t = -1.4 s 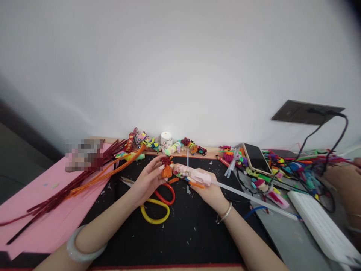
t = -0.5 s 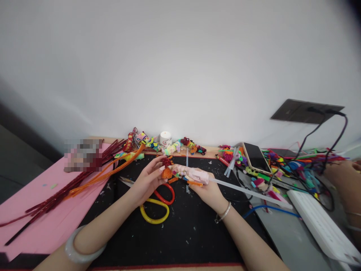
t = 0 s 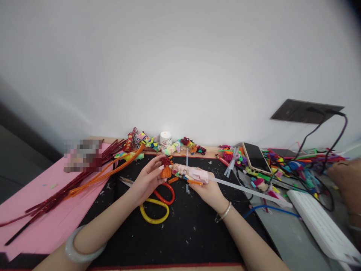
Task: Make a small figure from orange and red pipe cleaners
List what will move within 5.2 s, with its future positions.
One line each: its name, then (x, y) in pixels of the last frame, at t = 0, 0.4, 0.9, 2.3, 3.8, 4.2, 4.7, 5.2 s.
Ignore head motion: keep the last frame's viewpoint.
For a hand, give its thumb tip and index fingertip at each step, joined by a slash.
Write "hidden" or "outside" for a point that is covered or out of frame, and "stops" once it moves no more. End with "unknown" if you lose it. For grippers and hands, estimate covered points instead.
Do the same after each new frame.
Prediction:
orange and red pipe cleaner figure: (166, 168) (163, 165) (166, 167) (178, 185) (176, 181) stops
pale pink hot glue gun: (193, 175) (193, 168) (196, 167) (202, 170) stops
left hand: (164, 166)/(165, 155) (163, 165)/(162, 153) (167, 170)/(167, 159) (178, 184)/(181, 173) (175, 181)/(179, 169) (175, 180)/(177, 163) (174, 179)/(177, 167) (176, 182)/(178, 169)
right hand: (186, 180)/(188, 180) (194, 173)/(194, 169) (204, 176)/(201, 165) (185, 179)/(184, 182) (182, 183)/(184, 176) (182, 184)/(179, 167) (182, 184)/(177, 169) (184, 184)/(177, 170)

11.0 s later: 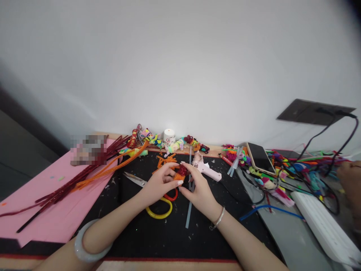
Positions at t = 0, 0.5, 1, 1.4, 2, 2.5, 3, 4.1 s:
orange and red pipe cleaner figure: (181, 174) (185, 171) (186, 171) (185, 171) (186, 172) (185, 172) (184, 172) (177, 186)
short red glitter pipe cleaner: hidden hidden hidden hidden hidden hidden (152, 153) (182, 175)
left hand: (181, 181)/(180, 167) (167, 164)/(167, 159) (154, 154)/(154, 150) (145, 149)/(147, 146) (154, 157)/(159, 150) (156, 157)/(157, 148) (155, 154)/(161, 153) (174, 176)/(180, 165)
right hand: (182, 185)/(182, 164) (186, 182)/(187, 161) (187, 182)/(188, 161) (187, 182)/(188, 161) (187, 181)/(188, 162) (186, 182)/(187, 162) (185, 182)/(186, 163) (180, 200)/(177, 174)

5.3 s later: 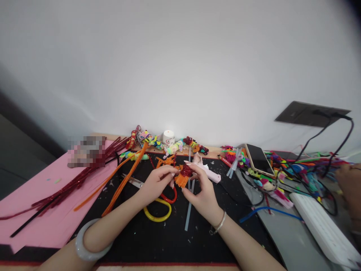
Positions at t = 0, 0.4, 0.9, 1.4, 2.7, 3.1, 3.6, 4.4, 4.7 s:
orange and red pipe cleaner figure: (183, 176) (180, 177) (181, 187) (178, 178) (183, 188) (182, 186) (183, 186) (183, 183) (183, 181)
short red glitter pipe cleaner: (179, 169) (186, 169) (195, 169) (204, 169) (203, 180) stops
left hand: (175, 173)/(179, 174) (183, 187)/(183, 186) (183, 202)/(183, 200) (179, 187)/(184, 183) (185, 185)/(186, 192) (183, 183)/(184, 190) (184, 185)/(185, 190) (184, 183)/(184, 187) (183, 183)/(183, 185)
right hand: (186, 187)/(188, 166) (186, 188)/(189, 164) (189, 182)/(180, 184) (203, 168)/(200, 173) (187, 179)/(189, 185) (187, 177)/(189, 184) (187, 178)/(188, 184) (188, 175)/(188, 181) (186, 180)/(182, 176)

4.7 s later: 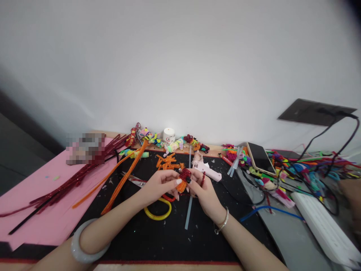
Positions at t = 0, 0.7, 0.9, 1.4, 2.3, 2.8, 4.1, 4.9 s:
orange and red pipe cleaner figure: (183, 180) (183, 180) (182, 177) (175, 168) (164, 159) (171, 162) (170, 159) (168, 162)
short red glitter pipe cleaner: (202, 179) (203, 181) (202, 180) (205, 175) (196, 162) (197, 161) hidden hidden
left hand: (184, 181)/(184, 184) (184, 184)/(184, 184) (183, 182)/(184, 178) (174, 170)/(173, 170) (167, 161)/(165, 156) (169, 163)/(170, 163) (169, 162)/(168, 160) (173, 167)/(168, 151)
right hand: (187, 178)/(183, 174) (183, 183)/(181, 176) (187, 178)/(183, 170) (192, 171)/(193, 173) (205, 175)/(203, 157) (209, 174)/(206, 162) (198, 172)/(197, 163) (194, 174)/(192, 172)

